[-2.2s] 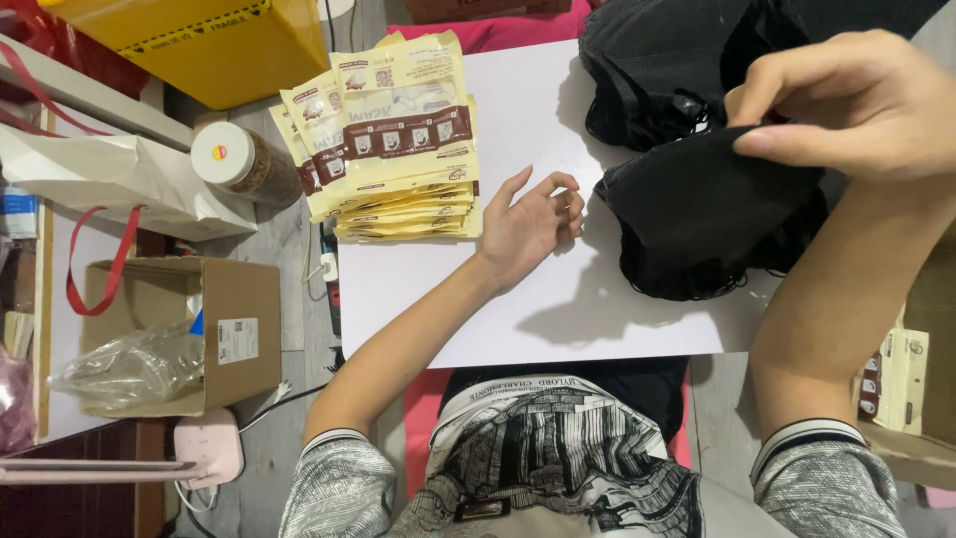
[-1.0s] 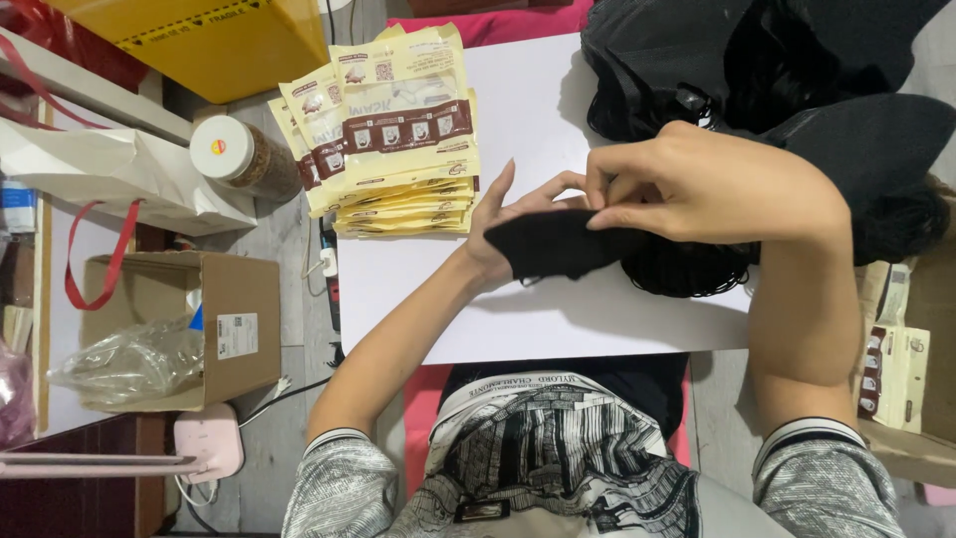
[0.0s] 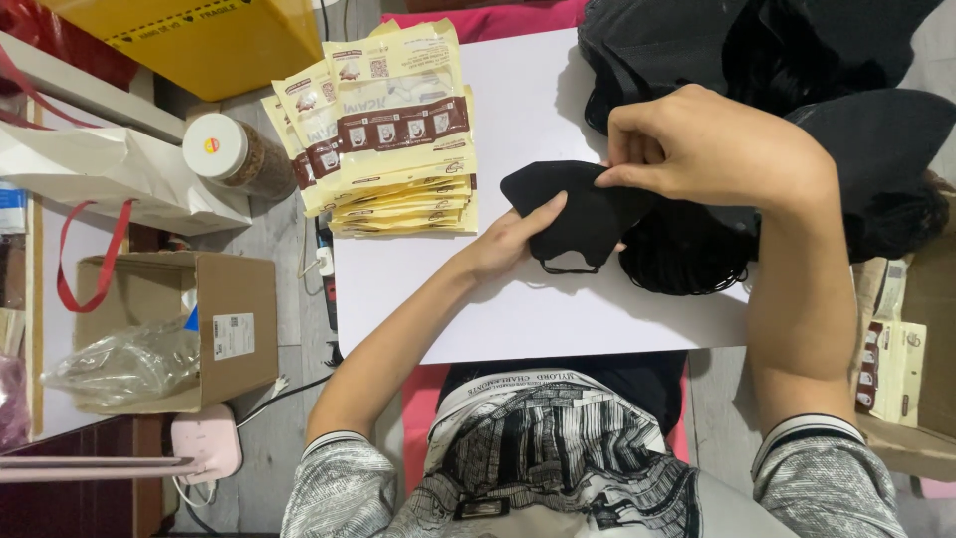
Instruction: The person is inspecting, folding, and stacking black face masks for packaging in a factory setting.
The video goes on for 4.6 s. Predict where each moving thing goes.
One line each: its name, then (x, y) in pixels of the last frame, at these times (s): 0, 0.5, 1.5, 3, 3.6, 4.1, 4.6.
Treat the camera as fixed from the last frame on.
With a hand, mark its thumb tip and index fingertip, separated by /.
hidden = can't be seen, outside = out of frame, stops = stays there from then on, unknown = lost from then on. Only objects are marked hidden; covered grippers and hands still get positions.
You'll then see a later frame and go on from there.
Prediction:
black face mask: (575, 209) (563, 200) (571, 201) (588, 291) (572, 243) (555, 223) (550, 221)
left hand: (562, 199)/(601, 217) (551, 178)/(583, 136) (530, 167)/(586, 139) outside/(541, 13) (554, 227)/(590, 188) (552, 215)/(587, 176) (545, 214)/(576, 170)
right hand: (601, 183)/(628, 175) (595, 183)/(625, 177) (606, 185)/(627, 179) (636, 279)/(638, 270) (606, 226)/(629, 215) (611, 217)/(642, 207) (701, 179)/(700, 139)

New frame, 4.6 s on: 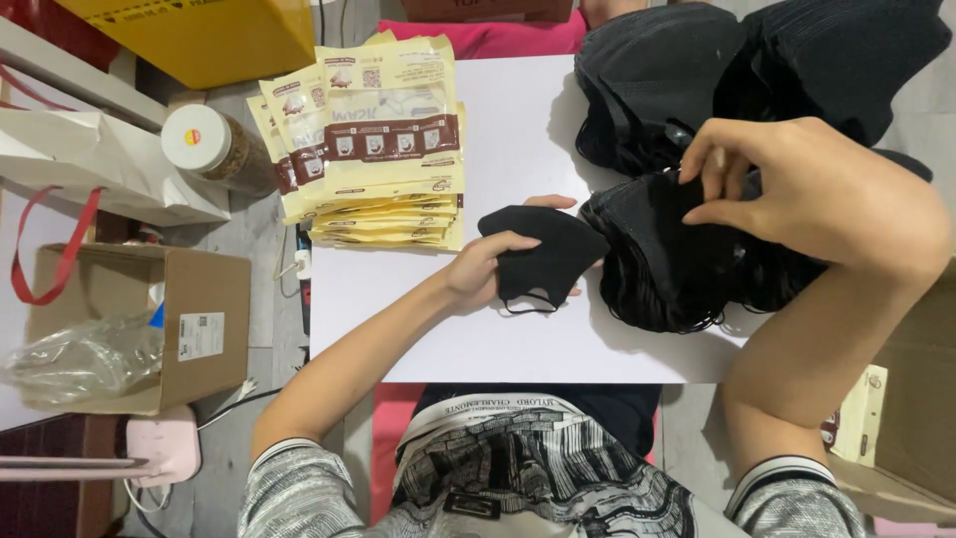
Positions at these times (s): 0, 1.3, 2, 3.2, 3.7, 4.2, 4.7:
black face mask: (544, 253) (543, 249) (543, 250) (529, 238) (529, 240) (530, 237) (525, 233)
black face mask: (680, 232) (680, 232) (681, 231) (706, 217) (717, 205) (704, 241) (657, 298)
left hand: (539, 246)/(572, 204) (540, 230)/(577, 205) (539, 231)/(575, 192) (521, 217)/(551, 176) (520, 210)/(557, 189) (515, 205)/(554, 184) (506, 201)/(546, 176)
right hand: (692, 225)/(694, 186) (698, 200)/(697, 163) (697, 195)/(711, 171) (729, 165)/(730, 161) (744, 146)/(739, 142) (727, 187)/(714, 189) (661, 265)/(633, 257)

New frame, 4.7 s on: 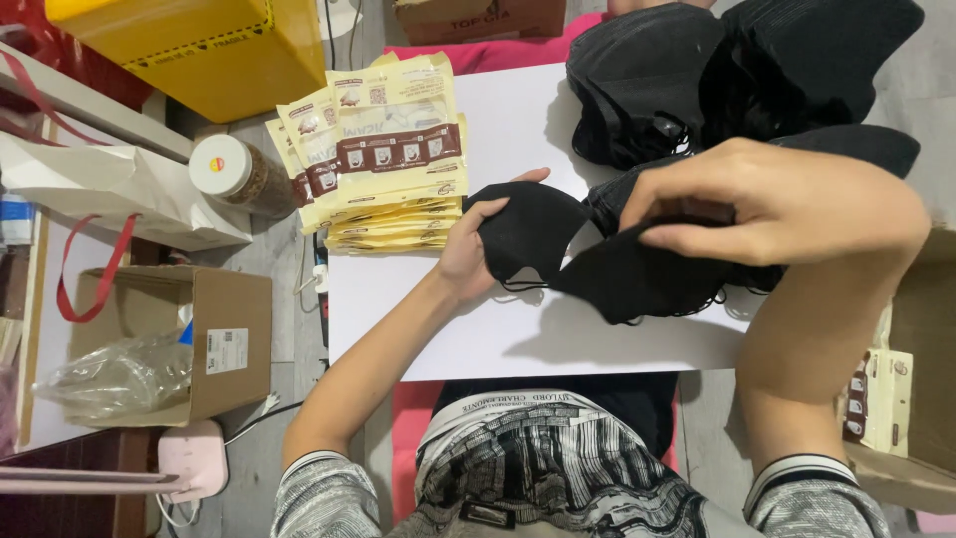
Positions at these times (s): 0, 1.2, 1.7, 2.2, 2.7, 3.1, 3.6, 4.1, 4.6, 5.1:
black face mask: (650, 273) (546, 266) (536, 247) (533, 247) (532, 249) (532, 246) (529, 239) stops
left hand: (507, 199)/(545, 174) (489, 181)/(557, 184) (452, 206)/(543, 189) (513, 269)/(549, 202) (532, 245)/(552, 210) (524, 214)/(551, 205) (510, 198)/(547, 198) (510, 202)/(544, 182) (512, 199)/(547, 190) (515, 201)/(547, 194)
right hand: (653, 243)/(628, 239) (555, 252)/(585, 244) (561, 232)/(597, 225) (553, 225)/(593, 215) (544, 225)/(580, 218) (544, 219)/(580, 213) (563, 233)/(591, 213) (568, 229)/(619, 228) stops

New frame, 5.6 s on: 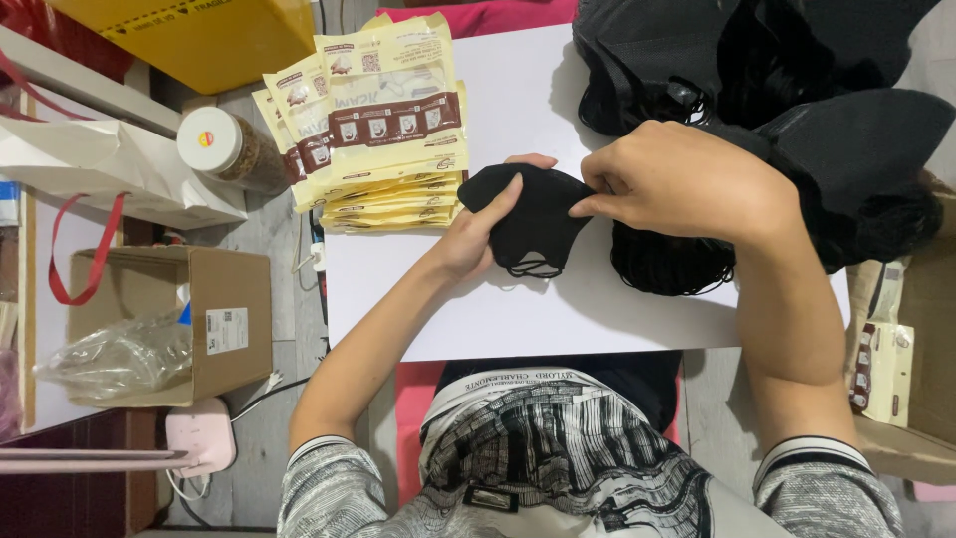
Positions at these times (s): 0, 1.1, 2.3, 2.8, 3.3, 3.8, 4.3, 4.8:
left hand: (520, 178)/(550, 166) (522, 181)/(557, 159) (517, 167)/(542, 134) (518, 169)/(542, 159) (520, 169)/(541, 167) (519, 169)/(542, 166) (518, 169)/(546, 158) (518, 168)/(546, 156)
right hand: (579, 213)/(629, 206) (583, 210)/(629, 202) (686, 179)/(701, 143) (689, 177)/(702, 138) (688, 176)/(699, 143) (688, 174)/(696, 139) (688, 169)/(690, 141) (692, 166)/(689, 134)

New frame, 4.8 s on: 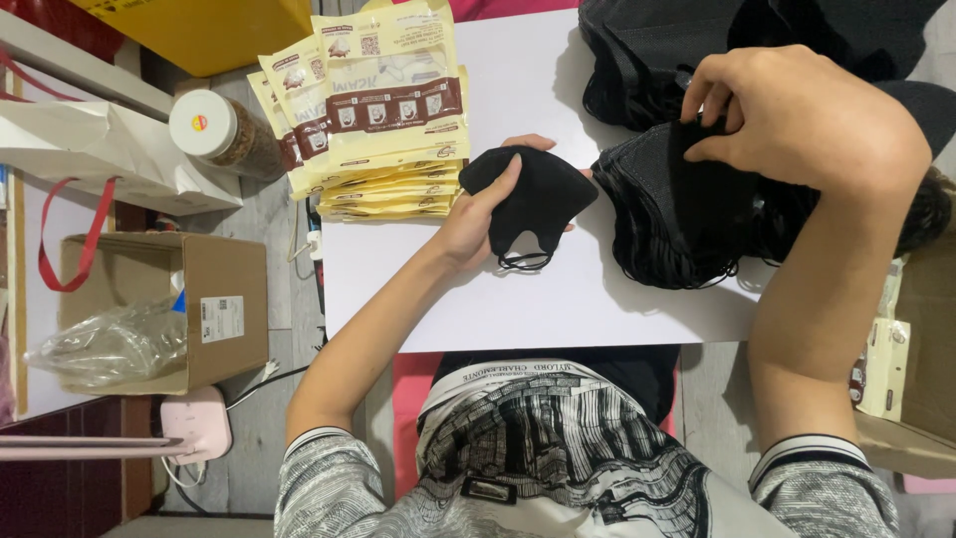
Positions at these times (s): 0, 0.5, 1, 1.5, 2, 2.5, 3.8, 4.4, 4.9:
black face mask: (687, 187) (687, 187) (687, 187) (687, 187) (694, 186) (697, 183) (708, 175) (712, 163) (720, 154)
right hand: (699, 158)/(697, 125) (701, 154)/(698, 121) (695, 154)/(706, 127) (702, 154)/(714, 140) (708, 153)/(718, 142) (710, 149)/(716, 137) (707, 136)/(706, 116) (710, 115)/(722, 106) (715, 95)/(744, 92)

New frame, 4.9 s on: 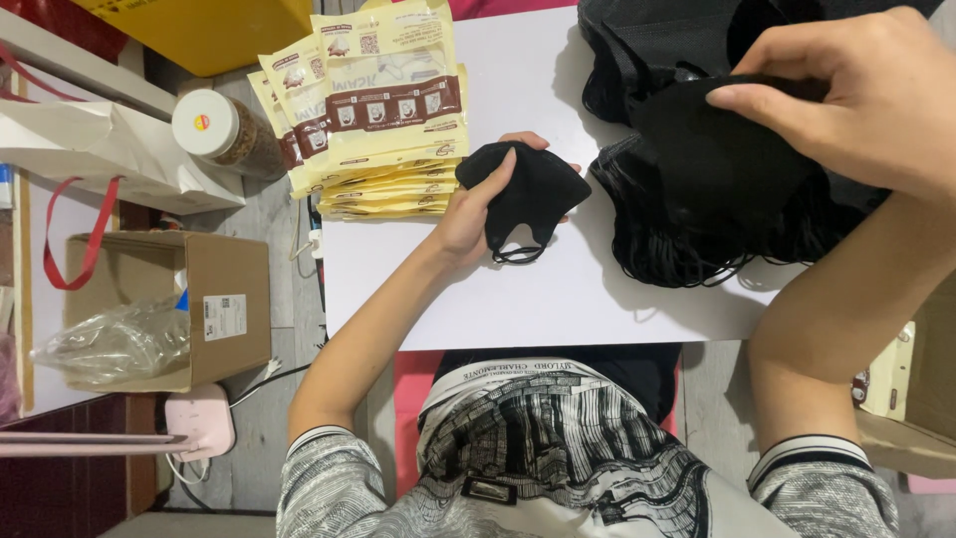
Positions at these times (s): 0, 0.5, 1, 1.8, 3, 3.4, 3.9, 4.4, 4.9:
black face mask: (721, 152) (720, 152) (718, 152) (717, 152) (708, 149) (682, 167) (632, 223) (575, 289) (544, 234)
right hand: (716, 93)/(746, 90) (711, 90)/(750, 98) (711, 91)/(752, 95) (707, 90)/(747, 99) (712, 77)/(740, 96) (691, 103)/(718, 116) (639, 176)/(642, 187) (582, 264)/(546, 268) (561, 207)/(577, 206)

